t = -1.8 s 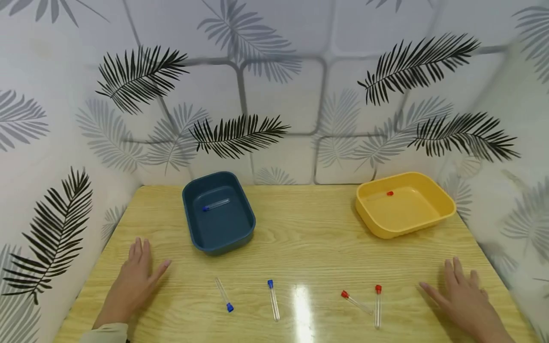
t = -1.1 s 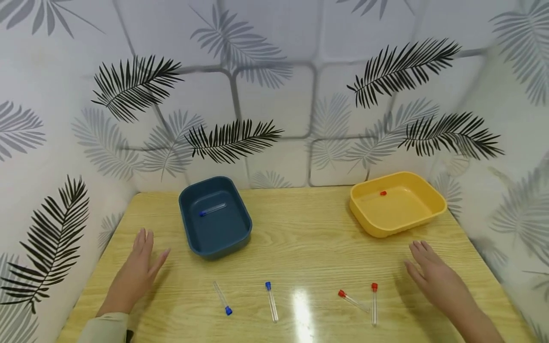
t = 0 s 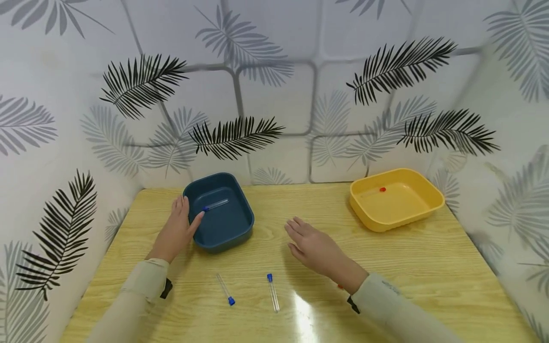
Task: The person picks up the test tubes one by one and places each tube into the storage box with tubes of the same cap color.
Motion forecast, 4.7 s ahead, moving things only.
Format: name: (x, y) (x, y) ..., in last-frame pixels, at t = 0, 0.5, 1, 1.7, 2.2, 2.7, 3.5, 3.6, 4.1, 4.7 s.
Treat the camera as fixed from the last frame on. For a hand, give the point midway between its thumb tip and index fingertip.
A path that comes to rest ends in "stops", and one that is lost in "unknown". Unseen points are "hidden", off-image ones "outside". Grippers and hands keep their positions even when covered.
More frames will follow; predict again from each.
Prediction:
dark blue storage box: (219, 212) (219, 212) (220, 212) (222, 211) (232, 210) (242, 211) (255, 212) (256, 213) (260, 214) (261, 217)
right hand: (289, 229) (258, 227) (253, 231) (255, 233) (263, 236) (271, 240) (279, 246) (280, 247) (282, 251) (283, 255)

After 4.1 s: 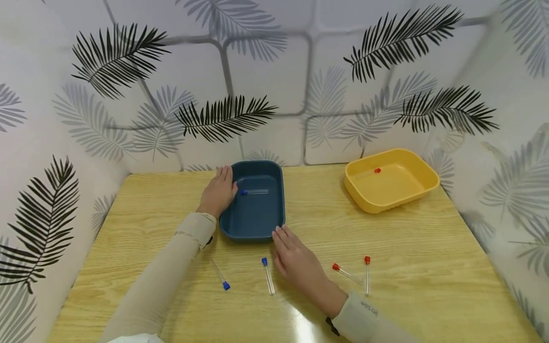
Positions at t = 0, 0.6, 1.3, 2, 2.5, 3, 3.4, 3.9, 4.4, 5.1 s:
yellow storage box: (391, 180) (391, 180) (391, 180) (391, 180) (391, 180) (391, 180) (390, 179) (389, 179) (383, 179) (368, 182)
left hand: (238, 175) (239, 178) (240, 177) (243, 171) (295, 179) (351, 195) (360, 198) (364, 202) (361, 205) (359, 213)
right hand: (276, 237) (277, 241) (277, 240) (288, 233) (362, 201) (411, 181) (418, 177) (415, 180) (408, 182) (391, 177)

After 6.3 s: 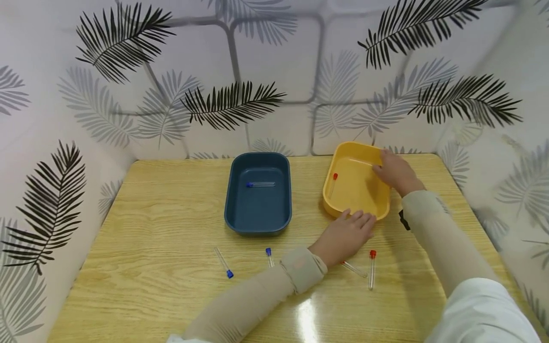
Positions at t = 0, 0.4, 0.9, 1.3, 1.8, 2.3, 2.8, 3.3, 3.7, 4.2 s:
yellow storage box: (357, 182) (353, 184) (346, 187) (342, 188) (338, 189) stops
left hand: (367, 222) (367, 225) (364, 227) (361, 226) (358, 226) (356, 227) (357, 229) (320, 199) (308, 196) (317, 202)
right hand: (371, 159) (360, 158) (348, 158) (343, 158) (338, 159) unknown

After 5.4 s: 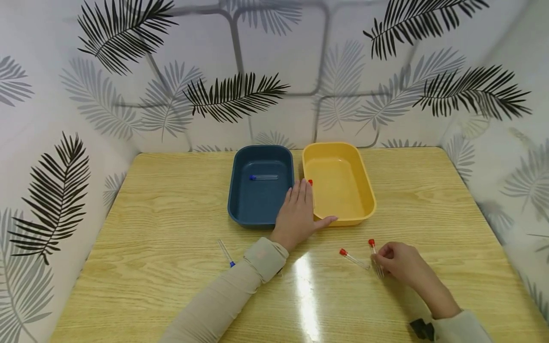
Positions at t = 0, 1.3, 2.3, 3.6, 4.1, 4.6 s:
red-capped test tube: (377, 258) (393, 241) (391, 189) (346, 168) (341, 170) (335, 170)
right hand: (369, 252) (382, 235) (380, 187) (339, 167) (333, 169) (329, 169)

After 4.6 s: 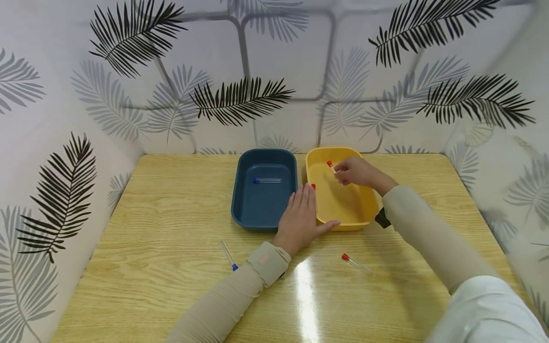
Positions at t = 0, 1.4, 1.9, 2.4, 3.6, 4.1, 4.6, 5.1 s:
red-capped test tube: (339, 174) (328, 177) stops
right hand: (332, 174) (321, 174) (320, 176) (320, 176) (327, 168) (341, 166) (368, 186) (383, 220)

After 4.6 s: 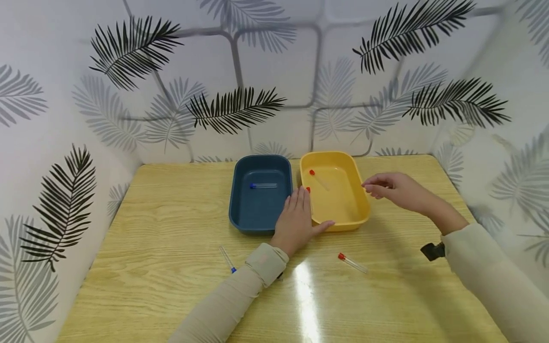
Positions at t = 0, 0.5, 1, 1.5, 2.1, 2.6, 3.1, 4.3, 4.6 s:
red-capped test tube: (353, 264) (353, 264) (353, 264) (353, 264) (353, 264) (353, 260) (347, 259) (357, 247) (363, 239)
right hand: (359, 186) (375, 218) (368, 242) (361, 247) (353, 252) (348, 252) (339, 252) (346, 241) (351, 234)

